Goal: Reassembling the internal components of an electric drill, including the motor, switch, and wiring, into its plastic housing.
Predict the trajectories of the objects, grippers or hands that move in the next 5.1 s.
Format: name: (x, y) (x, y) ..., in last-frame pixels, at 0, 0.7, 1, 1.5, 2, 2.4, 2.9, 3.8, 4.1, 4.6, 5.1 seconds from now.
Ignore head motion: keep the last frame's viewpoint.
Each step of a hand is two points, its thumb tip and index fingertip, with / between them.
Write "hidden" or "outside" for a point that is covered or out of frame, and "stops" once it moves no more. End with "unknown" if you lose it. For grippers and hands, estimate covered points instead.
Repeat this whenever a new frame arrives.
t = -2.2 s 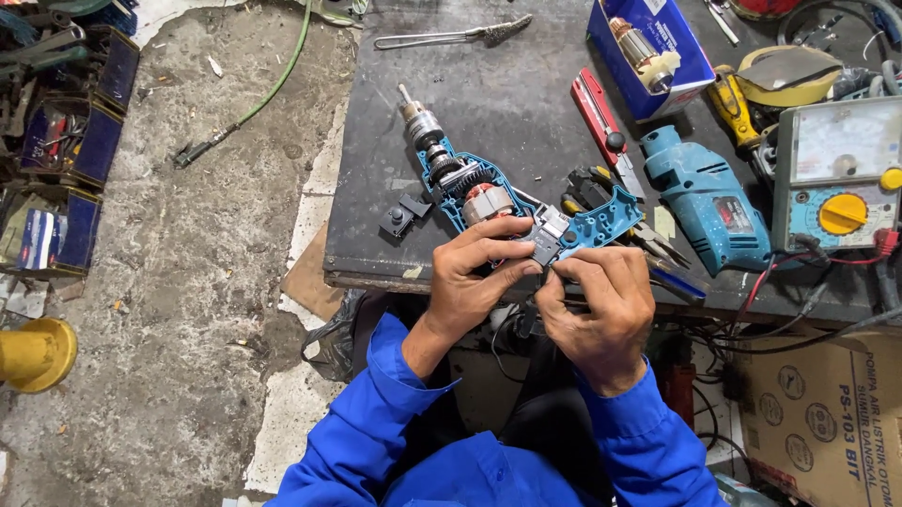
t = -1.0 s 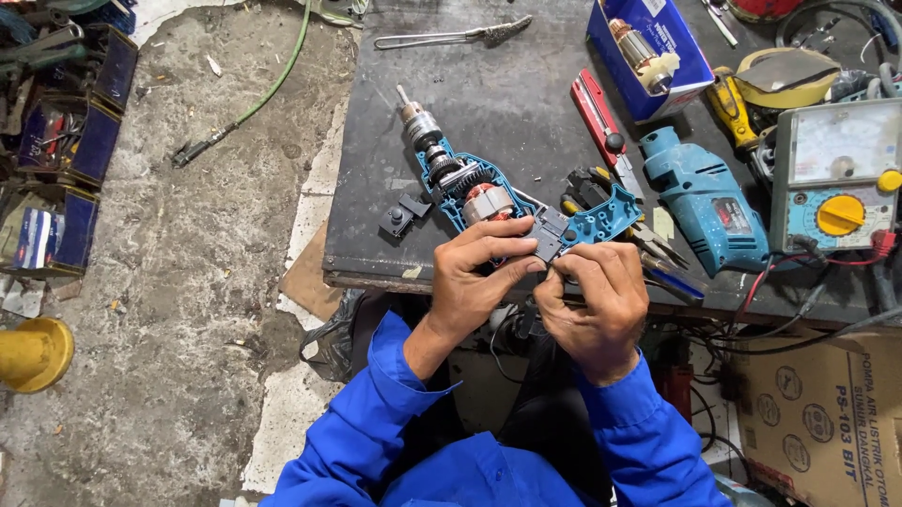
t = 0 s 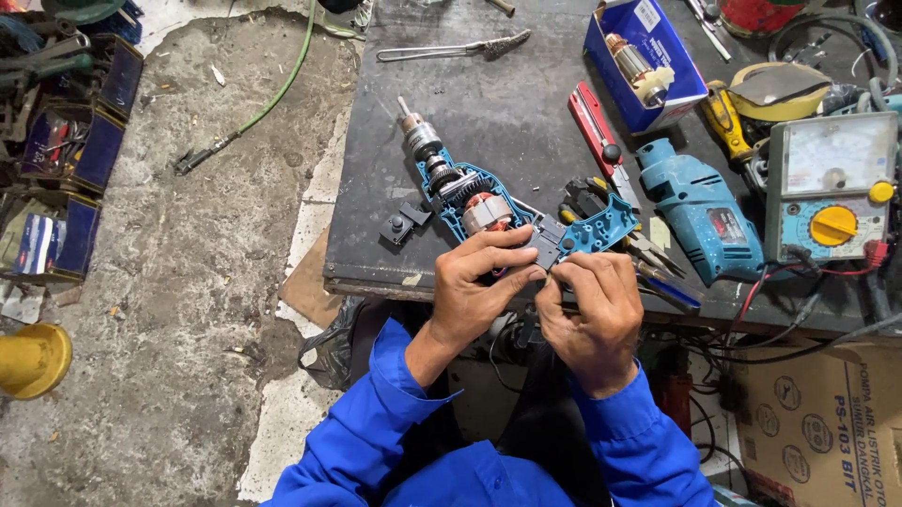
open blue drill housing with motor: (486, 214) (486, 213) (486, 213) (485, 214) (487, 213) (485, 214) (486, 215) (481, 219) (481, 219) (482, 227) (463, 242)
gray and black wired trigger switch: (547, 244) (547, 243) (546, 243) (547, 243) (547, 242) (547, 244) (550, 246) (552, 256) (552, 256) (552, 256) (478, 305)
left hand: (543, 269)/(534, 251) (542, 269)/(533, 249) (542, 268)/(533, 249) (543, 268)/(534, 249) (544, 268)/(534, 251) (544, 271)/(535, 251) (542, 275)/(539, 258) (481, 298)/(467, 288) (494, 305)/(461, 289) (487, 304)/(459, 284) (429, 320)/(427, 312)
right hand: (558, 271)/(553, 273) (558, 270)/(556, 269) (558, 271)/(557, 269) (559, 271)/(555, 272) (561, 271)/(556, 272) (560, 274)/(556, 273) (567, 285)/(594, 254) (552, 306)/(596, 263) (566, 288)/(587, 217) (574, 285)/(571, 232) (512, 333)/(534, 292)

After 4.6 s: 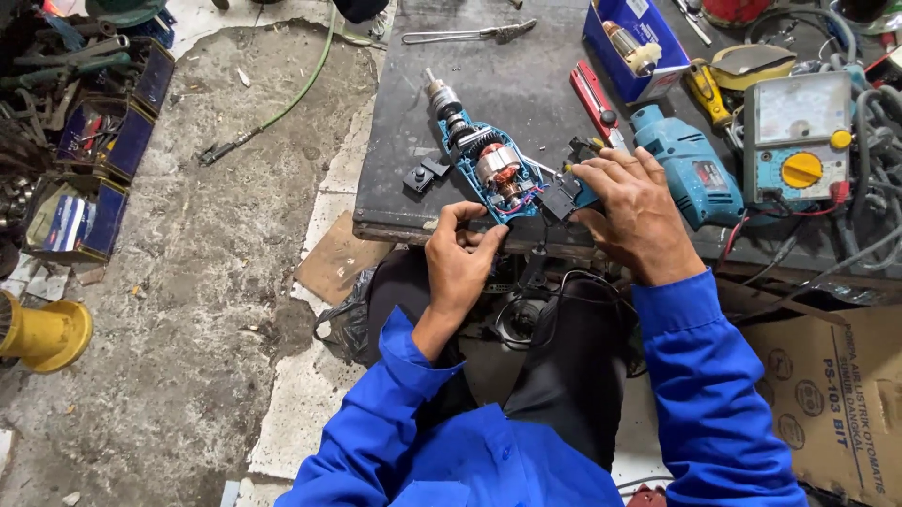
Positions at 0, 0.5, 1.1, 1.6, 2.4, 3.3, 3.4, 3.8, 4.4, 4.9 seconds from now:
open blue drill housing with motor: (498, 165) (482, 172) (481, 165) (483, 163) (484, 158) stops
gray and black wired trigger switch: (558, 199) (492, 237) (485, 236) (498, 223) (513, 196) (516, 192) (516, 192) (519, 192) (527, 196) (526, 195)
black power cord: (533, 268) (533, 268) (533, 268) (513, 281) (529, 271) (537, 257) (538, 257) (543, 254) stops
left hand: (502, 227)/(477, 211) (451, 239)/(449, 236) (477, 248)/(461, 241) (496, 236)/(480, 242) (488, 234)/(493, 240) (490, 212)/(511, 185) (491, 215)/(516, 182) (503, 217)/(524, 179) (509, 211)/(537, 179) (505, 200)/(537, 182)
right hand: (578, 220)/(575, 170) (523, 253)/(544, 213) (503, 261)/(531, 218) (496, 279)/(515, 259) (544, 243)/(553, 227) (535, 228)/(551, 180) (535, 227)/(546, 182) (530, 231)/(537, 185) (532, 239)/(540, 191) (531, 239)/(540, 191)

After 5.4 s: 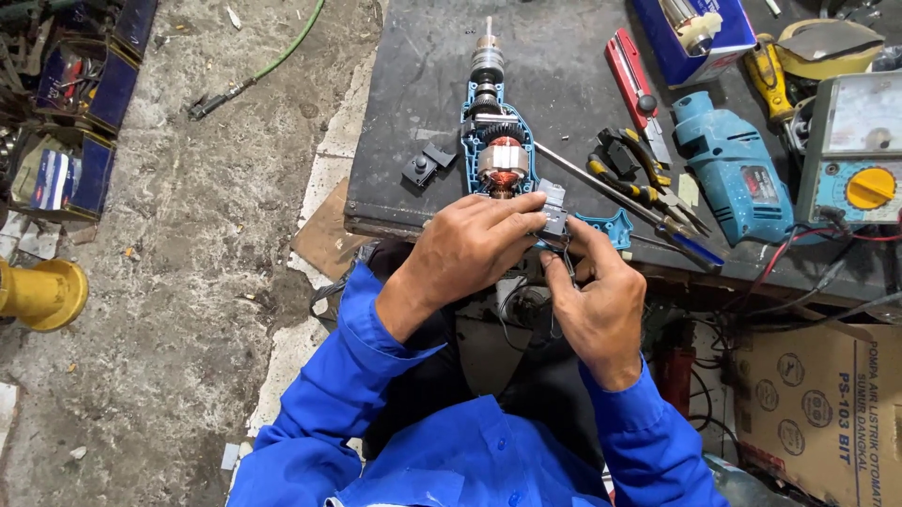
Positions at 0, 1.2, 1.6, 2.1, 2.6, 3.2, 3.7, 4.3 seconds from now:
open blue drill housing with motor: (503, 161) (503, 161) (503, 161) (503, 162) (497, 164) (491, 167) (492, 176) (491, 177)
gray and black wired trigger switch: (551, 210) (552, 213) (553, 209) (548, 216) (541, 226) (509, 242) (505, 252) (515, 250)
black power cord: (564, 270) (555, 287) (553, 288) (529, 291) stops
left hand: (532, 231)/(550, 219) (538, 233)/(553, 226) (531, 236)/(551, 225) (520, 265)/(525, 248) (509, 249)/(521, 242) (484, 249)/(499, 256) (476, 257)/(492, 266) (487, 256)/(494, 255)
right hand: (547, 256)/(565, 218) (557, 258)/(579, 201) (551, 252)/(563, 208) (552, 247)/(562, 216) (540, 250)/(548, 218) (507, 263)/(517, 238) (495, 271)/(509, 247) (507, 267)/(524, 239)

